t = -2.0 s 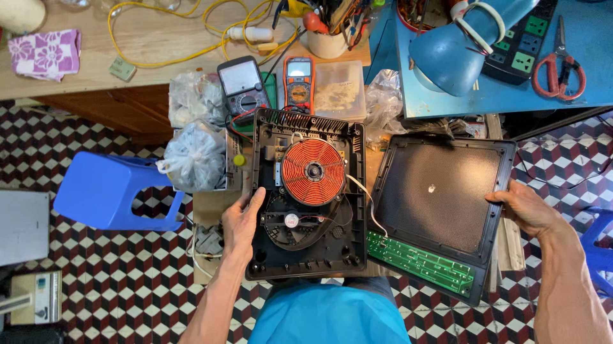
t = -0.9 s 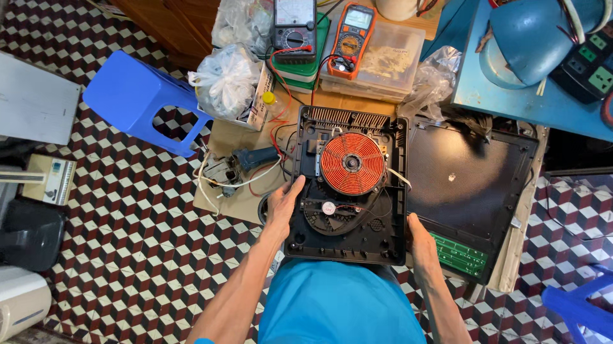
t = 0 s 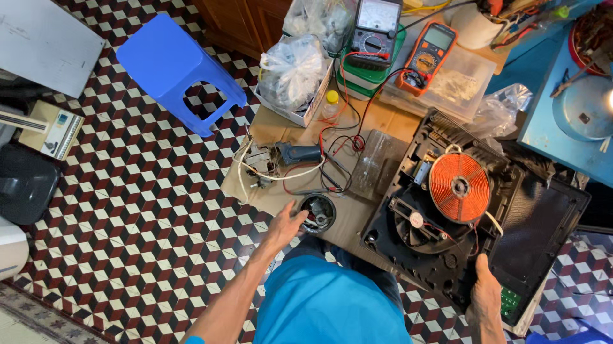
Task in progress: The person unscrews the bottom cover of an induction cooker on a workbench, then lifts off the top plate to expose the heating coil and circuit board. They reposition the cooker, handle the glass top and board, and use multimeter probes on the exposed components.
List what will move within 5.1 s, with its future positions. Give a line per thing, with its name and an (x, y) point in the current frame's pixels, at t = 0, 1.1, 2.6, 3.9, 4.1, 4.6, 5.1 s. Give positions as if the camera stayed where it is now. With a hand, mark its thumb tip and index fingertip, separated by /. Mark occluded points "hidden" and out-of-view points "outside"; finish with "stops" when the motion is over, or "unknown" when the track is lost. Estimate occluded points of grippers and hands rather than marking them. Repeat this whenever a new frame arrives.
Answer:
black induction cooker base with copper coil: (443, 210) (383, 191) (365, 189) (373, 189) (373, 189) (375, 189) (370, 189)
round tin of small parts: (317, 212) (337, 168) stops
left hand: (303, 210)/(292, 198) (324, 174)/(318, 200) (316, 182)/(307, 187) (321, 191)/(314, 203) stops
right hand: (481, 256)/(461, 252) (430, 230)/(412, 231) (411, 190)/(410, 189) (412, 191)/(407, 191) (407, 190)/(407, 191) (411, 190)/(410, 194) (518, 290)/(510, 280)

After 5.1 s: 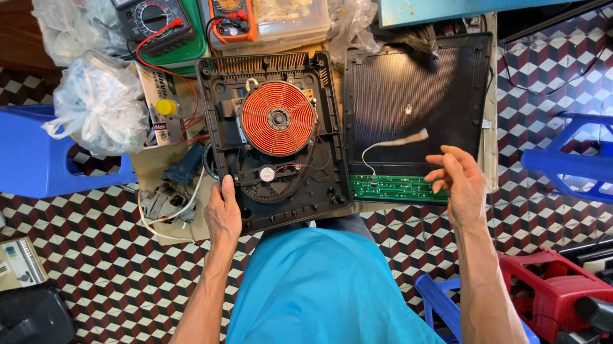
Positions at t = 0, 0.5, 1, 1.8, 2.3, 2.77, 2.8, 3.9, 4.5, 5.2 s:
black induction cooker base with copper coil: (274, 141) (275, 138) (274, 138) (278, 132) (277, 130) (284, 125) (285, 126) (281, 128) (290, 111) (276, 133)
left hand: (226, 179)/(232, 189) (226, 174)/(231, 184) (226, 176)/(228, 179) (231, 177)/(226, 172) (233, 176)/(227, 170) (239, 167)/(233, 160) (239, 167)/(233, 159) (236, 167)/(235, 167) (250, 135)/(255, 147) (227, 162)/(236, 183)
right hand: (449, 153)/(443, 144) (387, 208)/(377, 211) (367, 216)/(357, 220) (361, 220)/(353, 223) (370, 216)/(362, 219) (368, 193)/(359, 196) (368, 192)/(359, 195) (373, 195)/(364, 196) (396, 175)/(387, 178) (457, 120)/(452, 123)

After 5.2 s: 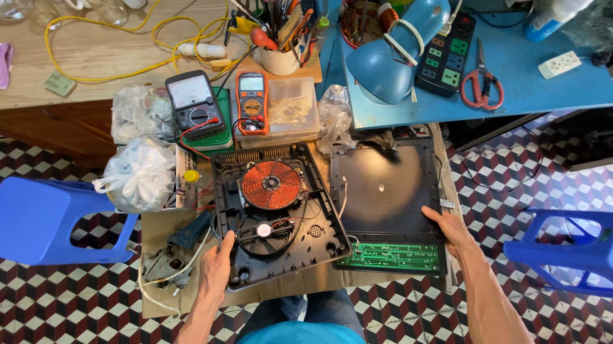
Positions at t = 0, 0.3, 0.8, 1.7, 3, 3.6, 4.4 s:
black induction cooker base with copper coil: (276, 210) (272, 217) (303, 231) (284, 180) stops
black glass cooker top with green circuit board: (386, 207) (387, 213) (490, 282) (390, 228) (369, 176) stops
left hand: (230, 235)/(234, 257) (219, 244)/(228, 261) (258, 254)/(261, 263) (293, 240)/(317, 236) (303, 169)/(307, 168) (310, 166)/(302, 166) (311, 169)/(301, 170)
right hand: (424, 208)/(421, 212) (427, 214)/(423, 215) (562, 308)/(558, 298) (425, 273)/(423, 261) (377, 232)/(377, 230) (377, 234)/(374, 232) (377, 235)/(374, 235)

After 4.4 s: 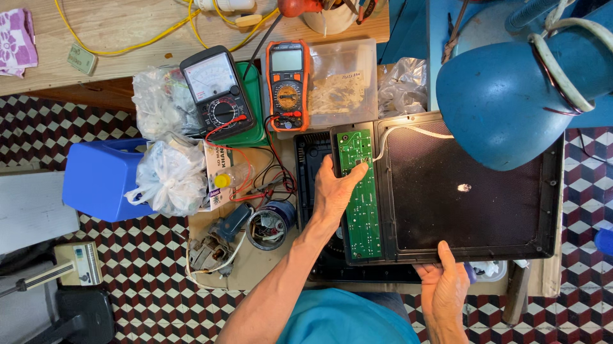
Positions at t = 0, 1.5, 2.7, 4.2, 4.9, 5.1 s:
black glass cooker top with green circuit board: (446, 190) (453, 199) (532, 251) outside stops
left hand: (365, 167)/(352, 161) (366, 192)/(372, 181) (412, 238)/(413, 231) outside outside outside
right hand: (444, 246)/(439, 240) (506, 245)/(479, 221) outside (590, 338)/(562, 298) (583, 327)/(556, 292) (582, 328)/(555, 294)

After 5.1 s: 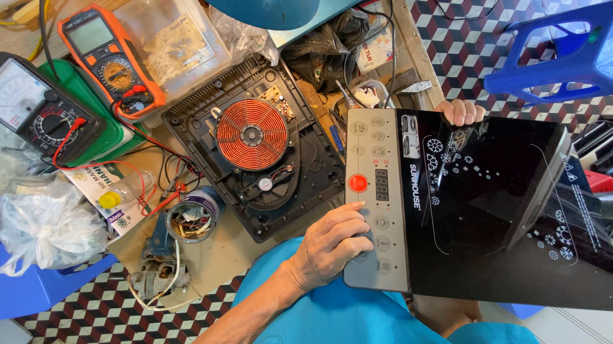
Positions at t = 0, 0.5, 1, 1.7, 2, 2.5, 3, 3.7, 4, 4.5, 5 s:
black glass cooker top with green circuit board: (473, 206) (472, 208) (472, 213) (417, 133) (394, 135) (378, 138) (376, 139) (379, 141) (380, 142) (377, 142) (376, 144)
left hand: (365, 244)/(368, 241) (366, 248)/(377, 241) (373, 249)/(381, 237) (343, 201)/(338, 184) (290, 181)/(302, 172) (282, 187)/(288, 177) (287, 194)/(290, 180) (283, 201)/(288, 185) (283, 201)/(287, 185) (278, 199)/(286, 185) (278, 196)/(287, 183)
right hand: (464, 147)/(441, 133) (462, 155)/(440, 143) (459, 154)/(439, 142) (470, 156)/(458, 144) (461, 150)/(450, 146) (452, 144)/(452, 148) (450, 147)/(449, 153) (448, 153)/(448, 158) stops

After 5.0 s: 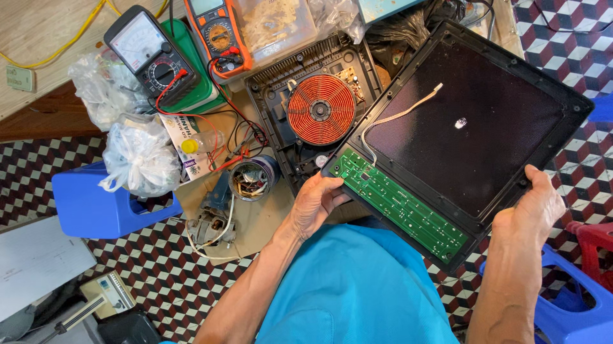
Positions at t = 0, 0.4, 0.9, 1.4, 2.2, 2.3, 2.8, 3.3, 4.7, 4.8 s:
black glass cooker top with green circuit board: (451, 145) (452, 145) (456, 145) (465, 139) (458, 141) (458, 142) (452, 180) (461, 318) outside outside
left hand: (338, 179)/(348, 168) (344, 181)/(352, 169) (358, 190)/(359, 171) (357, 189)/(357, 170) (359, 190)/(356, 172) (357, 190)/(354, 172) (325, 182)/(347, 185) (415, 236)/(423, 261) outside/(576, 336) outside/(569, 337)
right hand: (532, 170)/(537, 175) (535, 166)/(538, 172) (536, 168)/(541, 175) (546, 171)/(549, 173) (547, 166)/(541, 170) (547, 167)/(541, 170) (532, 211)/(523, 216) outside outside outside

